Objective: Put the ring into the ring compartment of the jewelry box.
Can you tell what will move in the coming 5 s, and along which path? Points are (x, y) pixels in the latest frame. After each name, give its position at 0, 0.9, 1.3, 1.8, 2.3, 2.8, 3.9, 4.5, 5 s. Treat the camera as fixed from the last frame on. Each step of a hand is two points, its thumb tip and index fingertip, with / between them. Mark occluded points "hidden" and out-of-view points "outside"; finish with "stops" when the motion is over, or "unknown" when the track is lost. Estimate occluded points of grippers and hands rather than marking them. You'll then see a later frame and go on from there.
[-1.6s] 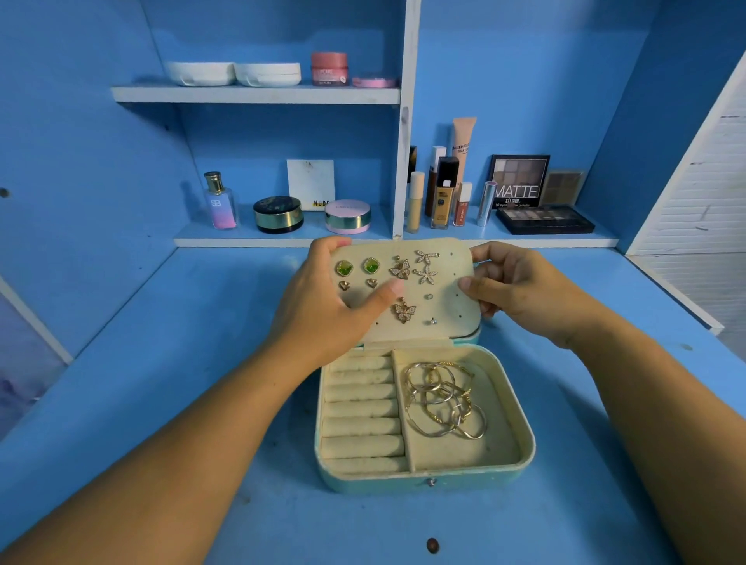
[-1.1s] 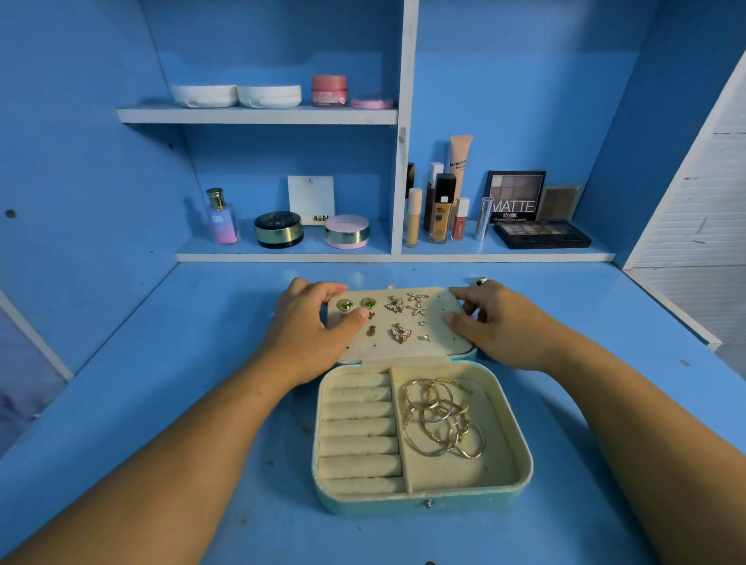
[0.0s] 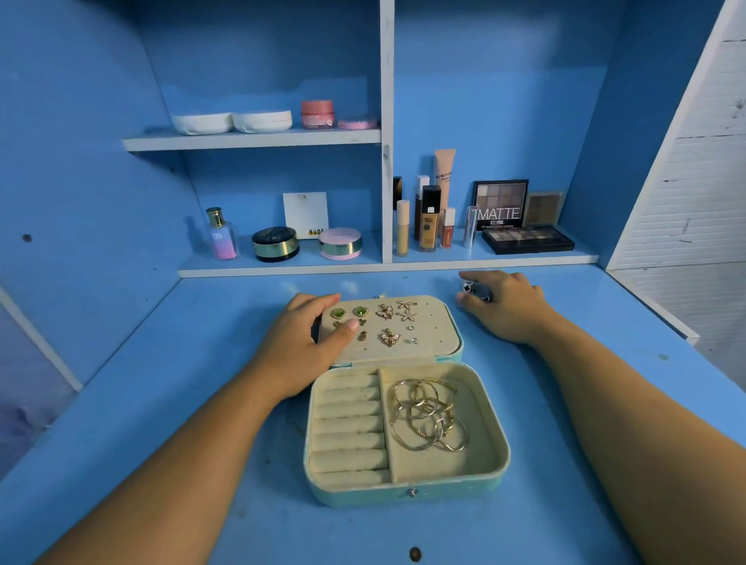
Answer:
wide silver ring with red accents: (471, 288) (461, 285) (421, 321) (421, 320) (412, 317) (411, 317) (337, 384) (346, 390) (345, 386)
left hand: (352, 318)/(339, 291) (361, 331)/(346, 291) (359, 330)/(347, 290) (388, 326)/(391, 298) (423, 318)/(432, 306) (429, 333)/(422, 308) (339, 386)/(351, 371) (321, 390)/(356, 375) (309, 382)/(345, 364)
right hand: (458, 292)/(460, 275) (448, 285)/(442, 286) (418, 329)/(404, 306) (419, 320)/(416, 311) (450, 283)/(444, 275) (435, 302)/(424, 294) (428, 317)/(421, 312) stops

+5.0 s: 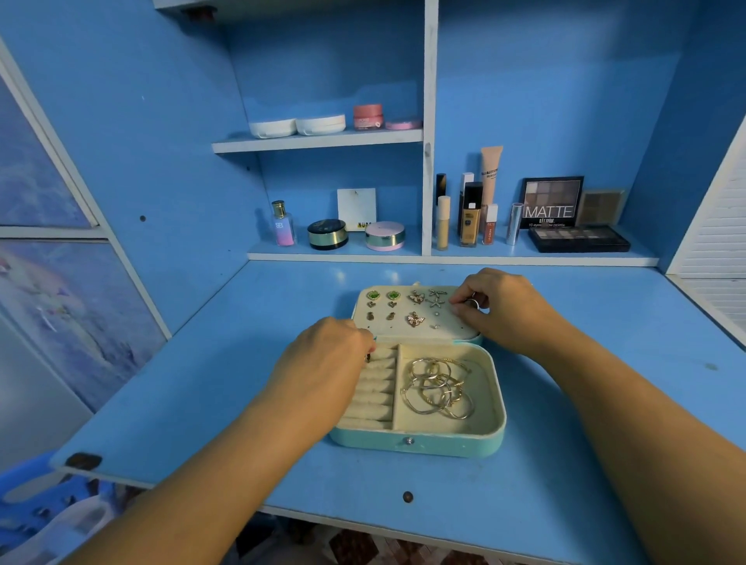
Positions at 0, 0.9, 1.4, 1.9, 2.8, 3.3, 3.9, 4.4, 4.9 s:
ornate silver ring: (473, 302) (482, 302) (390, 340) (380, 365) stops
silver spider-shaped ring: hidden hidden (514, 291) (514, 291) (514, 291) (514, 291) (514, 291) (513, 286) (499, 287)
silver ring with black stone: hidden hidden (508, 299) (508, 299) (508, 299) (508, 299) (520, 294) (531, 289) (520, 291)
left hand: (338, 349)/(372, 338) (329, 353)/(328, 321) (330, 352)/(327, 320) (330, 353)/(326, 320) (329, 352)/(326, 321) (325, 356)/(326, 325) (479, 290)/(473, 275) (506, 287)/(519, 274) (498, 290)/(501, 284)
right hand: (456, 306)/(450, 304) (464, 311)/(458, 308) (381, 349)/(376, 338) (380, 371)/(375, 365) (375, 364)/(369, 359) (556, 274)/(543, 268) (518, 287)/(518, 293) (527, 286)/(525, 293) (510, 298)/(512, 287)

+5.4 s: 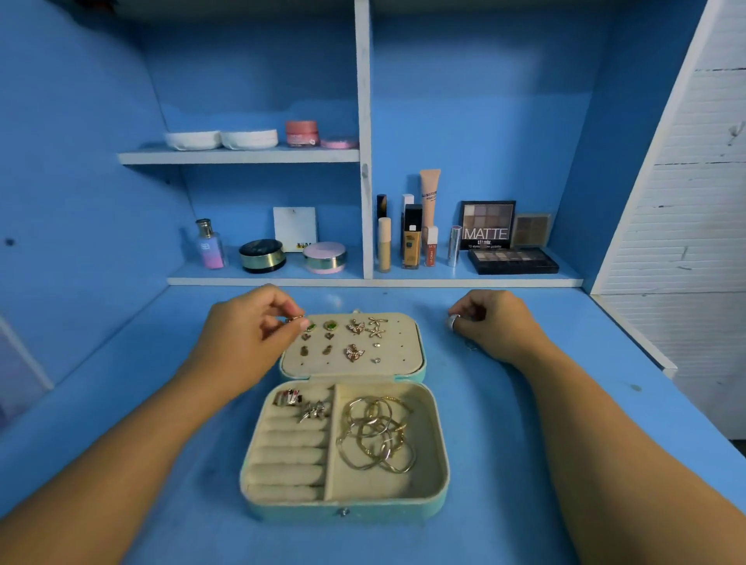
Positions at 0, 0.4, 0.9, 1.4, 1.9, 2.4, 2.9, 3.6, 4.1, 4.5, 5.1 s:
silver spider-shaped ring: (294, 319) (297, 351) (296, 354) (301, 346) (283, 346) (266, 426) (263, 431) (270, 431) (270, 441) (273, 433) (270, 433)
silver ring with black stone: (453, 322) (405, 335) (385, 347) (354, 354) (329, 356) (335, 353) (341, 354) stops
left hand: (306, 325)/(297, 321) (314, 356)/(312, 348) (310, 365)/(313, 345) (313, 355)/(315, 337) (295, 357)/(296, 335) (276, 443)/(297, 406) (275, 446)/(292, 415) (272, 436)/(277, 432) (269, 439)/(279, 434) (292, 427)/(296, 412) (241, 408)/(248, 368)
right hand: (452, 321)/(452, 319) (415, 334)/(402, 330) (401, 352)/(387, 348) (364, 366)/(374, 344) (340, 364)/(341, 352) (345, 357)/(347, 347) (345, 357)/(349, 349) (345, 356)/(349, 350) (345, 357)/(348, 350) (345, 357)/(349, 351) (341, 362)/(343, 353)

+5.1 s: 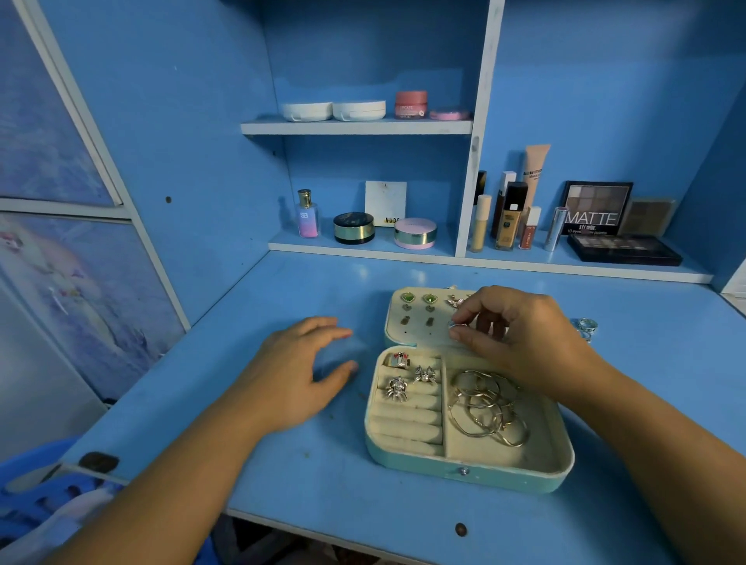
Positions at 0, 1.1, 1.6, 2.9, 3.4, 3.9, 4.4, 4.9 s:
silver ring with black stone: (458, 328) (419, 397) stops
decorated silver band ring: hidden (558, 331) (558, 331) (558, 331) (558, 331) (558, 331) (558, 317) (515, 331)
slim silver ring: (587, 325) (587, 325) (587, 325) hidden hidden (556, 310) (558, 306) (560, 301)
left hand: (357, 364)/(353, 330) (356, 358)/(354, 329) (356, 359)/(354, 328) (353, 360)/(354, 331) (352, 360)/(353, 332) (462, 322)/(454, 290) (540, 324)/(531, 305) (548, 315)/(548, 309)
right hand: (453, 333)/(456, 324) (417, 423)/(414, 399) (416, 423)/(403, 394) (564, 325)/(570, 310) (535, 333)/(556, 325) (545, 317)/(555, 317) (552, 296)/(556, 291) (555, 299)/(558, 296)

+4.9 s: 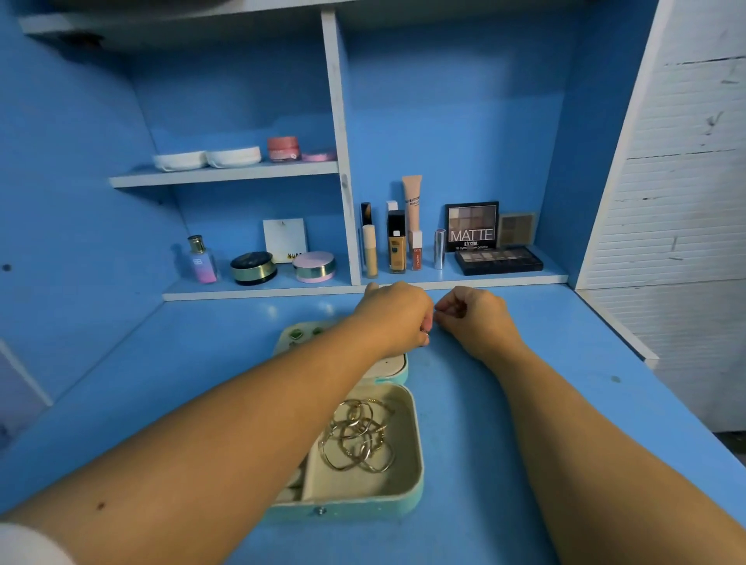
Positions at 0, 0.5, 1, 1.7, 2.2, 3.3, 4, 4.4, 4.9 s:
decorated silver band ring: (365, 358) (282, 392) (225, 465) (244, 473) hidden (239, 470) stops
slim silver ring: (428, 319) (428, 314) (330, 348) (332, 349) (333, 349) (259, 428) (257, 494) stops
left hand: (427, 332)/(426, 326) (296, 388)/(293, 382) (257, 460)/(259, 449) (265, 462)/(269, 457) (271, 460)/(263, 463) (240, 425)/(236, 382) stops
right hand: (436, 314)/(438, 311) (405, 315)/(403, 314) (335, 354)/(331, 348) (337, 355)/(333, 349) (338, 354)/(336, 348) (274, 434)/(273, 422) (265, 498)/(262, 487) (270, 491)/(257, 491) (272, 489)/(266, 490)

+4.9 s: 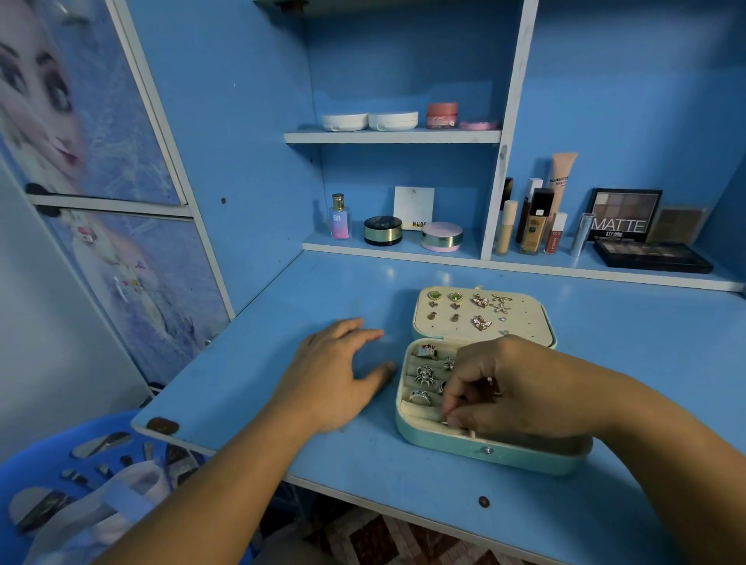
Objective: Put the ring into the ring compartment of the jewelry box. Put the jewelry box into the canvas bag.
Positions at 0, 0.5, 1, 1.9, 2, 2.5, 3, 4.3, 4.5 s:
turquoise jewelry box: (487, 380) (487, 380) (490, 364) (488, 375) (488, 387) (485, 399) (484, 399) (481, 391) (481, 392)
left hand: (393, 363)/(383, 327) (412, 320)/(399, 308) (421, 290)/(421, 270) (414, 324)/(416, 285) (410, 350)/(416, 310) (420, 425)/(426, 363) (420, 418)/(427, 375) (430, 414)/(449, 374) (431, 414)/(452, 373)
right hand: (446, 420)/(440, 419) (515, 308)/(539, 303) (515, 290)/(516, 269) (561, 332)/(568, 301) (566, 360)/(570, 325) (567, 440)/(567, 386) (540, 454)/(565, 407) (480, 441)/(510, 375) (480, 441)/(510, 377)

